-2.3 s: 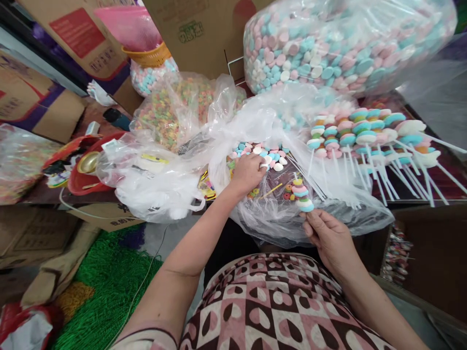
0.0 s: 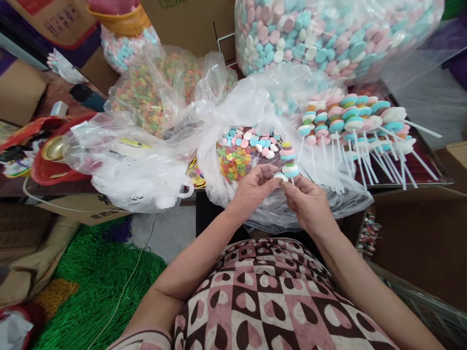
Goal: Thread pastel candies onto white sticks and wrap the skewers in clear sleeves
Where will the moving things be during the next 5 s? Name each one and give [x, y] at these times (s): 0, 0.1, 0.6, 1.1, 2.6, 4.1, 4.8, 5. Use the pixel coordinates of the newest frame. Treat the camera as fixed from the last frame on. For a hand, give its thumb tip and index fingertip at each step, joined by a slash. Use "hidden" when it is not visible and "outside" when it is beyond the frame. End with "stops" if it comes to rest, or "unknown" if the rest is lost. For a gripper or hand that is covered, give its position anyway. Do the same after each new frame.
pastel candy skewer: [289, 162] [290, 162] [289, 184] [284, 189] [273, 179] [322, 106] stops
white macaron candy: [281, 178] [282, 178] [263, 166] [268, 163] [264, 162] hidden hidden hidden
white skewer stick: hidden hidden hidden hidden hidden [300, 172] [304, 188] [305, 187]
left hand: [285, 178]/[278, 170] [285, 179]/[284, 173] [269, 162]/[266, 164] [271, 162]/[269, 159] unknown
right hand: [282, 181]/[283, 182] [282, 180]/[283, 183] [296, 199]/[287, 204] [292, 207]/[282, 209] [282, 192]/[271, 200] [304, 178]/[305, 177] [317, 190]/[315, 193] [313, 183]/[312, 183]

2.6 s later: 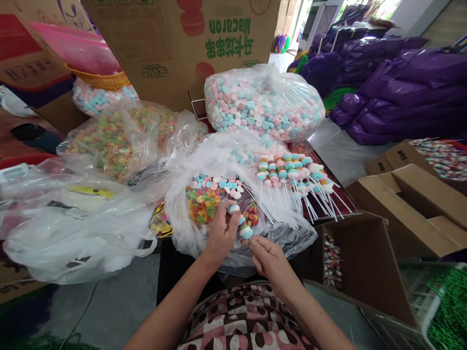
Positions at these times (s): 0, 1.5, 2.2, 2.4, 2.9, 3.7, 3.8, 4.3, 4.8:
pastel candy skewer: [242, 223] [272, 163] stops
white skewer stick: hidden [265, 212] [268, 231] [266, 232] [263, 225] [248, 235] [247, 238] [275, 238] [291, 260]
right hand: [249, 237]/[241, 245] [269, 218]/[270, 216] [277, 233]/[277, 234] [271, 228]/[271, 228] [263, 226]/[261, 228] [269, 248]/[270, 250] [264, 252]/[265, 252] [290, 233]/[295, 237] [297, 227]/[295, 227]

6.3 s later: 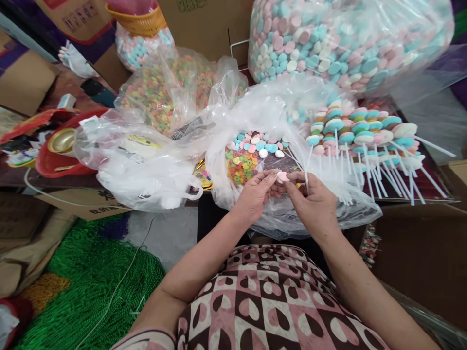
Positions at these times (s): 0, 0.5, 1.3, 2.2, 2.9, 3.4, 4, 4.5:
white skewer stick: [307, 190] [301, 210] [296, 213] [298, 219] [300, 207] [303, 207] [292, 210] [284, 211]
pink and white macaron candy: [282, 177] [275, 178] [279, 180] [282, 184] [297, 195] [300, 195] [288, 198] [281, 200]
left hand: [281, 171]/[280, 174] [281, 174]/[277, 174] [285, 180]/[279, 178] [288, 183]/[286, 183] [292, 195]/[305, 192] [256, 179]/[254, 177] [257, 177]/[258, 178] [276, 175]/[271, 172]
right hand: [285, 181]/[285, 177] [295, 189]/[282, 186] [289, 205]/[274, 199] [287, 203]/[277, 202] [297, 201]/[294, 212] [299, 200]/[291, 206] [287, 207]/[279, 212] [281, 209]/[272, 215]

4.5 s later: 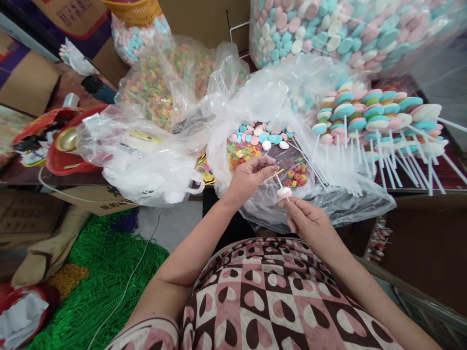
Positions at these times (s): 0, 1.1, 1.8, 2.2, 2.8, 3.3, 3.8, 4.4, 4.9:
white skewer stick: [288, 203] [305, 193] [309, 176] [312, 178] [310, 178] [301, 202] [302, 204] [300, 199] [299, 199]
pink and white macaron candy: [285, 193] [304, 184] [308, 163] [311, 166] [309, 165] [297, 194] [298, 196] [296, 190] [295, 190]
purple gummy ring: [274, 170] [303, 176] [307, 153] [311, 155] [309, 155] [293, 185] [293, 188] [291, 181] [291, 183]
blue and white macaron candy: hidden [265, 141] [295, 169] [295, 174] [287, 175] [282, 166] [282, 168] [284, 167] [286, 172]
left hand: [279, 167]/[275, 163] [266, 146]/[263, 140] [298, 174]/[287, 169] [290, 170]/[285, 172] [294, 172]/[283, 172] [283, 164]/[277, 163] [279, 171]/[282, 167] [281, 171]/[281, 160] [281, 178]/[290, 165]
right hand: [285, 201]/[276, 208] [300, 190]/[291, 197] [296, 173]/[291, 174] [299, 176]/[299, 181] [299, 177]/[296, 176] [297, 205]/[285, 209] [299, 204]/[290, 212] [297, 198]/[286, 203] [294, 198]/[286, 204]

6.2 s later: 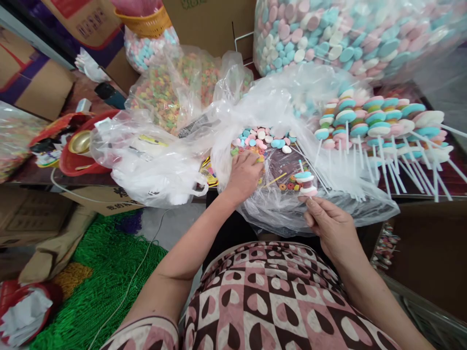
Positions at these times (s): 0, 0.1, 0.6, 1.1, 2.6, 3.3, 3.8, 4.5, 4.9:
white skewer stick: [310, 199] [313, 199] [307, 200] [302, 202] [295, 205] [295, 204] [295, 204] [299, 203] [311, 199]
pink and white macaron candy: [308, 192] [310, 192] [305, 193] [299, 194] [292, 197] [291, 197] [291, 196] [296, 194] [309, 190]
purple gummy ring: [306, 185] [309, 184] [303, 185] [296, 187] [288, 190] [288, 190] [288, 189] [294, 189] [307, 185]
blue and white macaron candy: [304, 177] [307, 176] [301, 177] [293, 180] [284, 183] [284, 183] [284, 183] [293, 183] [305, 178]
orange gummy ring: hidden hidden hidden hidden [274, 165] [277, 169] [278, 173] [291, 175] [304, 171]
left hand: [263, 169]/[263, 170] [260, 166]/[260, 166] [256, 167]/[258, 168] [259, 170]/[260, 171] [279, 167]/[271, 166] [282, 171]/[274, 171] [278, 167]/[276, 166] [297, 173]/[288, 176] [266, 144]/[270, 147]
right hand: [306, 199]/[299, 201] [307, 199]/[301, 199] [303, 200]/[297, 203] [297, 203]/[290, 204] [294, 209]/[284, 211] [293, 207]/[284, 211] [293, 206]/[283, 208] [293, 200]/[283, 202] [305, 199]/[296, 202]

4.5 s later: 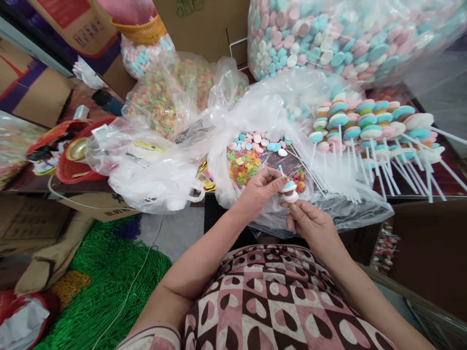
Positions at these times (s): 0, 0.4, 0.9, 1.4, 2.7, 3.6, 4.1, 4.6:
white skewer stick: [295, 206] [306, 203] [309, 202] [316, 190] [291, 178] [293, 203] stops
pink and white macaron candy: [291, 197] [304, 194] [308, 193] [314, 179] [287, 169] [289, 196] [290, 198] [290, 200]
purple gummy ring: [290, 193] [302, 189] [307, 188] [311, 173] [285, 162] [285, 190] [285, 192] [286, 194]
blue and white macaron candy: [288, 187] [300, 182] [305, 181] [309, 165] [283, 155] [281, 183] [281, 185] [281, 188]
orange gummy ring: [285, 180] [298, 175] [302, 174] [307, 157] [280, 148] [276, 177] [275, 179] [276, 182]
pink macaron candy: hidden hidden [259, 149] [272, 153] [277, 178] [271, 168] [269, 168] [272, 172]
left hand: [291, 178]/[282, 180] [261, 148]/[266, 151] [259, 152]/[258, 147] [276, 154]/[270, 148] [285, 178]/[282, 177] [273, 166]/[266, 167] [272, 166]/[264, 166] [277, 173]/[273, 172]
right hand: [288, 204]/[279, 206] [300, 202]/[292, 205] [304, 202]/[296, 203] [305, 189]/[299, 194] [283, 176]/[284, 188] [290, 205]/[281, 210] stops

